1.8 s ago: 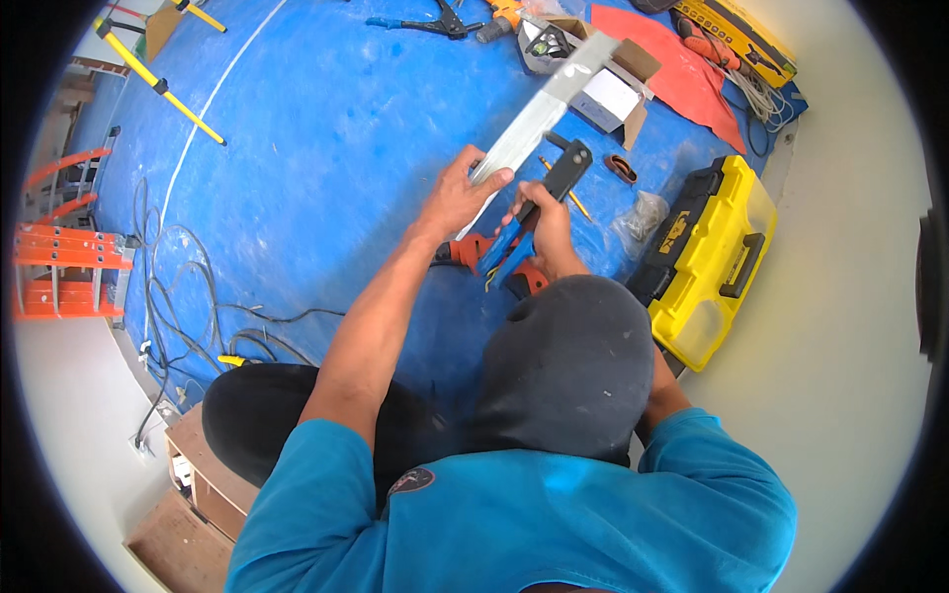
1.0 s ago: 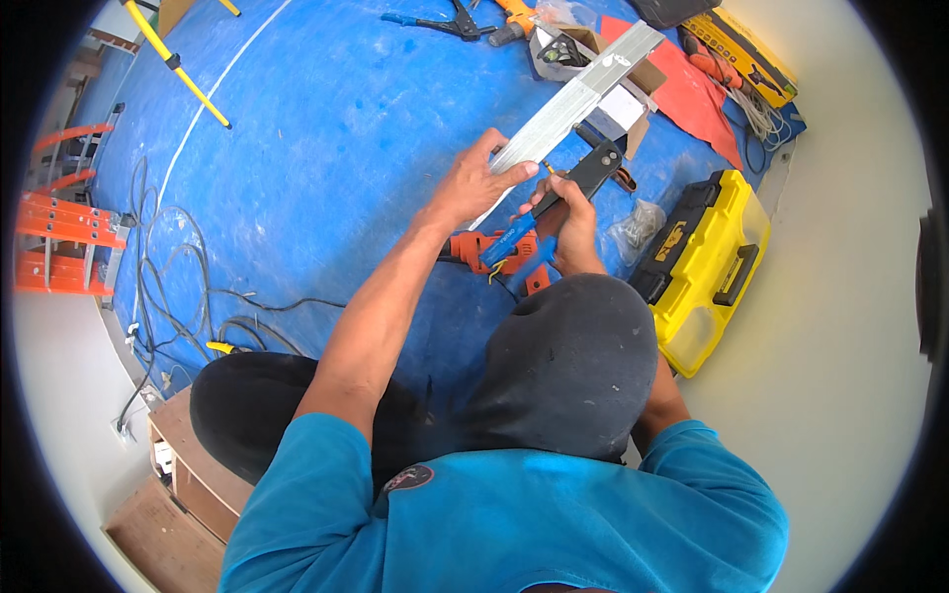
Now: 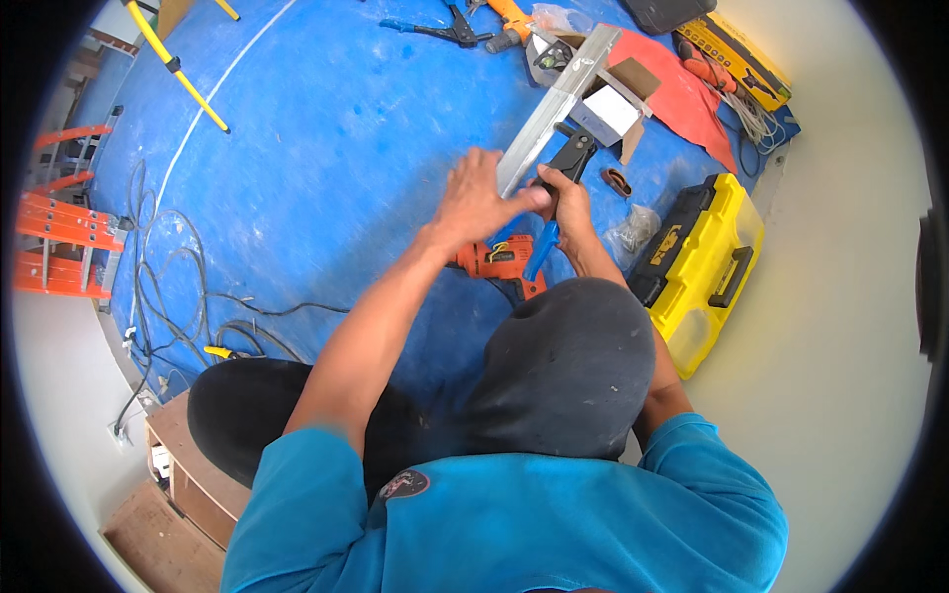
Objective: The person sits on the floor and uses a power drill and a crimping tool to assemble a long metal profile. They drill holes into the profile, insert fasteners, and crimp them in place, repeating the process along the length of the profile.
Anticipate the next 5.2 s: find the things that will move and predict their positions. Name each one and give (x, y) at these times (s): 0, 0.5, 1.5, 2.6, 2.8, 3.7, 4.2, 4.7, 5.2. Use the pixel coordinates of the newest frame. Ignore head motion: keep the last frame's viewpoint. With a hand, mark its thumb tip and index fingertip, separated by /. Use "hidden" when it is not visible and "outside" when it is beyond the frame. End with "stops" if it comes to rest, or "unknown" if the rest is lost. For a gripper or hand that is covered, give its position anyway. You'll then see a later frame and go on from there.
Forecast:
silver metal profile: (547, 116) (535, 118) (526, 105) (491, 106) (417, 150) (363, 209) stops
black hand riveter with blue grips: (558, 179) (552, 163) (551, 147) (599, 191) (585, 191) stops
orange corded power drill: (504, 258) (504, 258) (504, 258) (504, 258) (504, 258) (418, 153) (367, 159) (373, 157) (349, 172)
left hand: (539, 206)/(495, 161) (549, 233)/(509, 202) (555, 229)/(505, 193) (439, 152)/(430, 131) (354, 194)/(349, 182) (370, 218)/(354, 212) stops
right hand: (544, 166)/(535, 171) (537, 149)/(536, 157) (532, 137)/(531, 146) (566, 206)/(604, 180) (521, 256)/(556, 231) (456, 174)/(456, 158) (400, 167)/(408, 160) (407, 168)/(416, 159) (383, 165)/(392, 159)

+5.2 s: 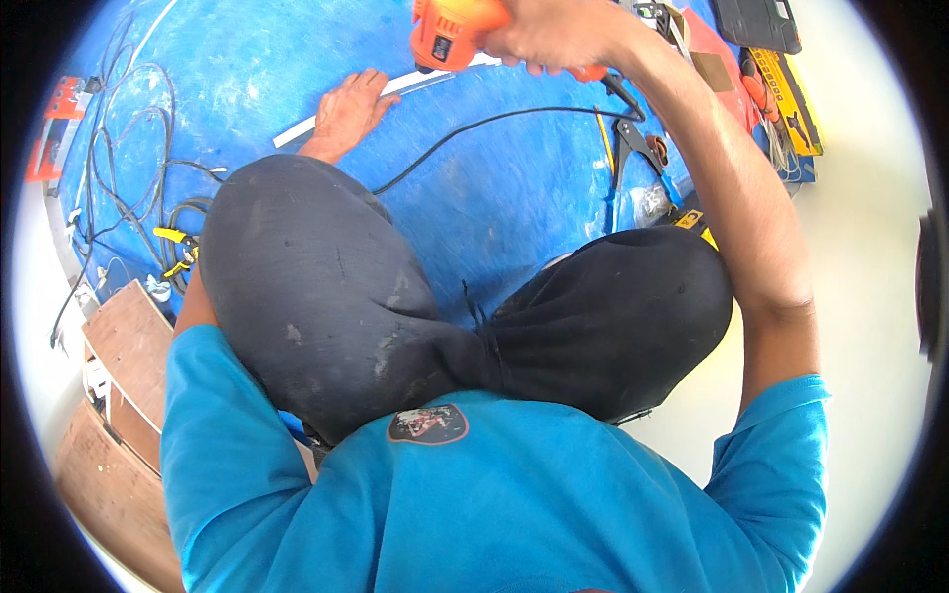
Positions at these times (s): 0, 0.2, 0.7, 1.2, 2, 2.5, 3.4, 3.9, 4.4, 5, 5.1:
silver metal profile: (389, 87) (387, 90) (377, 93) (380, 92) (385, 89) (387, 89) (402, 81) (390, 87) (389, 86) (423, 102) (424, 103)
orange corded power drill: (457, 30) (437, 42) (425, 64) (429, 71) (426, 67) (436, 59) (442, 64) (448, 56) (462, 29) (636, 163) (620, 179)
left hand: (397, 98)/(380, 86) (397, 100)/(380, 88) (397, 97)/(379, 86) (395, 97)/(379, 82) (395, 96)/(380, 80) (395, 96)/(376, 84) (394, 100)/(381, 84) (396, 99)/(382, 89) (398, 97)/(385, 85) (400, 128)/(408, 82) (399, 128)/(410, 82)
right hand: (494, 40)/(495, 39) (482, 32)/(497, 31) (460, 41)/(483, 34) (447, 52)/(477, 35) (440, 55)/(474, 41) (454, 58)/(482, 46) (486, 89)/(472, 58) (498, 82)/(490, 56) (518, 62)/(515, 30) (633, 207)/(622, 200) (619, 219)/(608, 217)

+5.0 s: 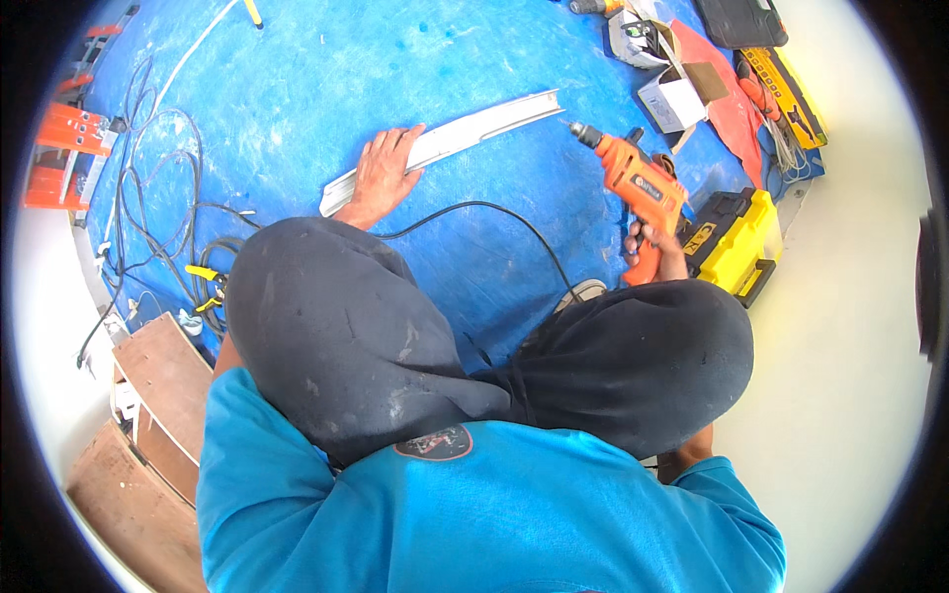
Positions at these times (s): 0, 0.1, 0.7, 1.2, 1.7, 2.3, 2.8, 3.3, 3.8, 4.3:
silver metal profile: (436, 144) (438, 145) (439, 144) (439, 119) (445, 118) (427, 121) (452, 119) (575, 117) stops
black hand riveter with blue grips: (641, 147) (641, 147) (641, 147) (641, 147) (641, 147) (647, 169) (659, 155) (736, 131) (539, 45) (413, 40)
orange corded power drill: (642, 182) (629, 200) (595, 216) (569, 206) stops
left hand: (417, 170)/(421, 125) (417, 170)/(423, 125) (412, 167)/(426, 130) (405, 154)/(403, 118) (406, 154)/(401, 114) (393, 154)/(391, 119) (429, 129)/(423, 90) (703, 126)/(680, 131) (493, 27)/(519, 68) (314, 95)/(446, 52)
right hand: (645, 226)/(635, 221) (634, 240)/(624, 239) (601, 250)/(592, 253) (571, 240)/(561, 238) (607, 225)/(612, 230) (626, 167)/(634, 160) (665, 170)/(672, 157) (688, 137)/(696, 125) (655, 7)/(653, 2) (641, 28)/(645, 30)

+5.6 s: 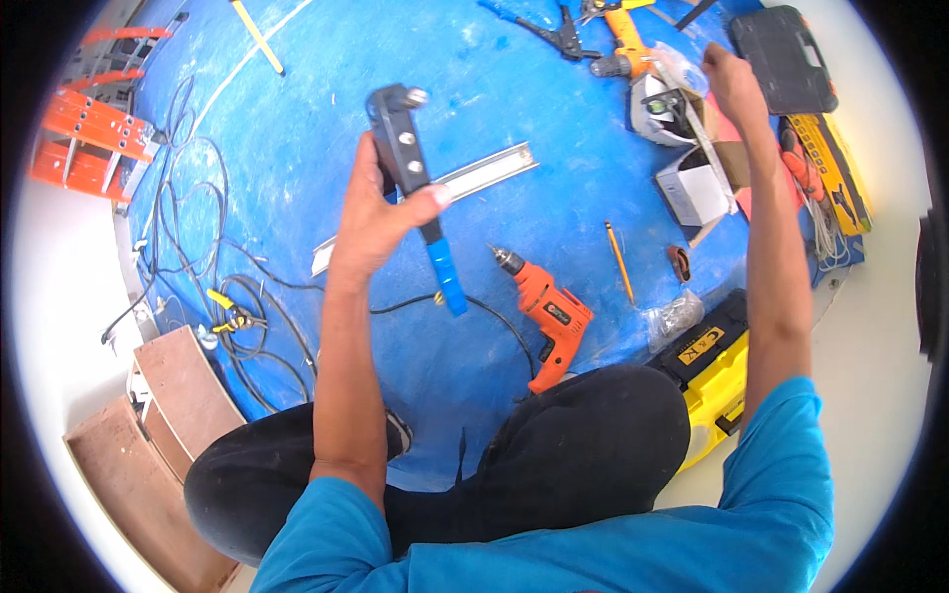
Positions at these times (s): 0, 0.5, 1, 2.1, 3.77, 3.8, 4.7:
silver metal profile: (437, 193) (437, 193) (437, 193) (437, 193) (432, 158) (437, 149) (500, 135)
black hand riveter with blue grips: (412, 175) (545, 198) (560, 220) (566, 222) (600, 305) (597, 302) (601, 283)
small silver rivet: hidden (643, 214) (670, 211) (658, 211) (557, 195) (548, 196) (533, 155)
left hand: (443, 194)/(407, 128) (538, 228)/(542, 153) (577, 251)/(553, 169) (581, 252)/(555, 177) (423, 199)/(405, 167) (429, 186)/(415, 158) (494, 118)/(511, 117)
right hand: (706, 67)/(707, 63) (678, 223)/(679, 209) (690, 236)/(696, 227) (678, 238)/(689, 230) (613, 300)/(550, 282) (609, 299)/(545, 282) (608, 262)/(540, 255)

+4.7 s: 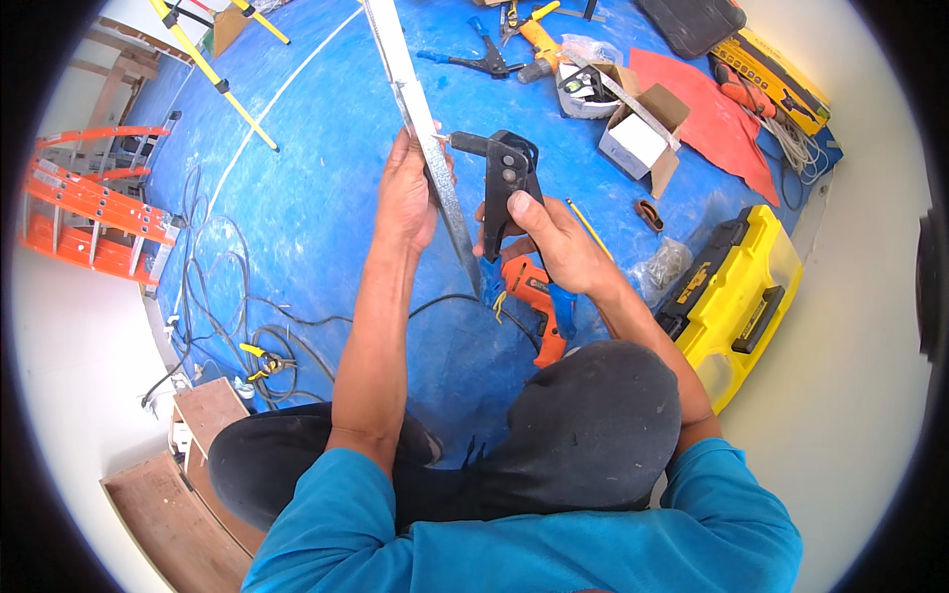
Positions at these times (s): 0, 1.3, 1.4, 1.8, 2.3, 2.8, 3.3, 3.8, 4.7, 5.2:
silver metal profile: (424, 136) (518, 175) (527, 174) (513, 163) (529, 169) (515, 164) (535, 168) (529, 165) (519, 160) (530, 132)
black hand riveter with blue grips: (507, 200) (549, 236) (559, 243) (544, 231) (561, 246) (546, 231) (565, 252) (560, 240) (556, 229) (560, 183)
left hand: (419, 127)/(434, 124) (512, 178)/(516, 166) (518, 179)/(522, 166) (511, 173)/(516, 162) (524, 173)/(529, 159) (511, 165)/(519, 151) (527, 170)/(536, 154) (520, 165)/(529, 149) (518, 166)/(495, 141) (544, 257)/(516, 235)
right hand: (515, 189)/(482, 217) (566, 218)/(538, 241) (563, 224)/(543, 244) (553, 218)/(529, 236) (553, 235)/(546, 237) (564, 217)/(527, 230) (562, 237)/(549, 240) (571, 230)/(542, 235) (553, 205)/(547, 222) (549, 158)/(544, 173)

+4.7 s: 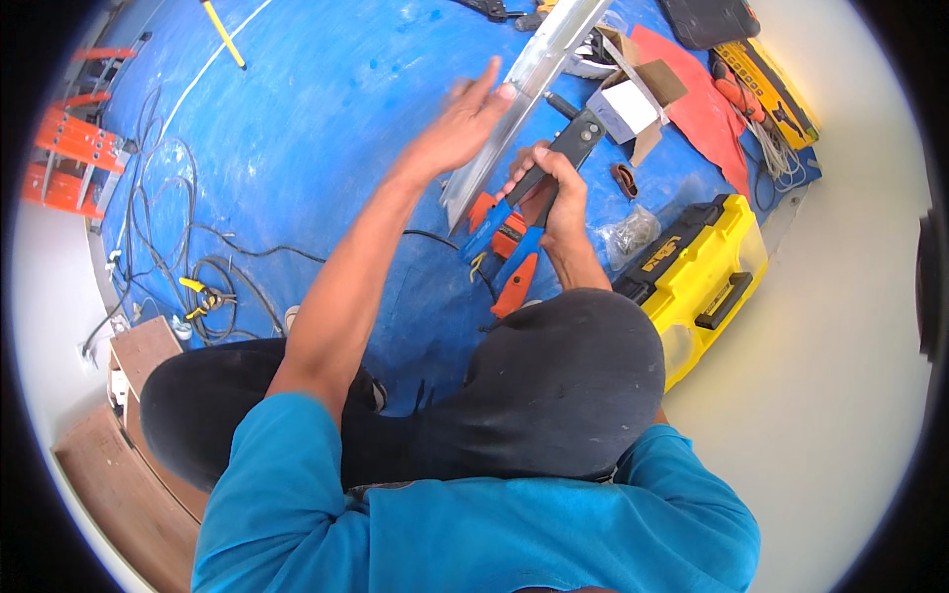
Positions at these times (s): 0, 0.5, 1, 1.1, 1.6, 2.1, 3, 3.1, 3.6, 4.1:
silver metal profile: (520, 92) (527, 72) (530, 64) (528, 62) (498, 54) (497, 59) (453, 82) (445, 78) outside hidden
black hand riveter with blue grips: (550, 166) (554, 125) (558, 107) (554, 104) (531, 88) (536, 93) (571, 148) (569, 154) (581, 162) (581, 162)
left hand: (511, 102)/(487, 76) (516, 201)/(490, 175) (540, 180)/(494, 140) (535, 162)/(482, 141) (511, 116)/(492, 146) (539, 142)/(497, 135) (486, 134)/(442, 119) (470, 125)/(442, 119) (400, 10)/outside outside
right hand: (541, 147)/(531, 163) (541, 103)/(531, 117) (544, 117)/(523, 118) (547, 109)/(527, 112) (522, 89)/(506, 104) (518, 93)/(507, 105) (552, 171)/(587, 152) (550, 178)/(590, 154) unknown

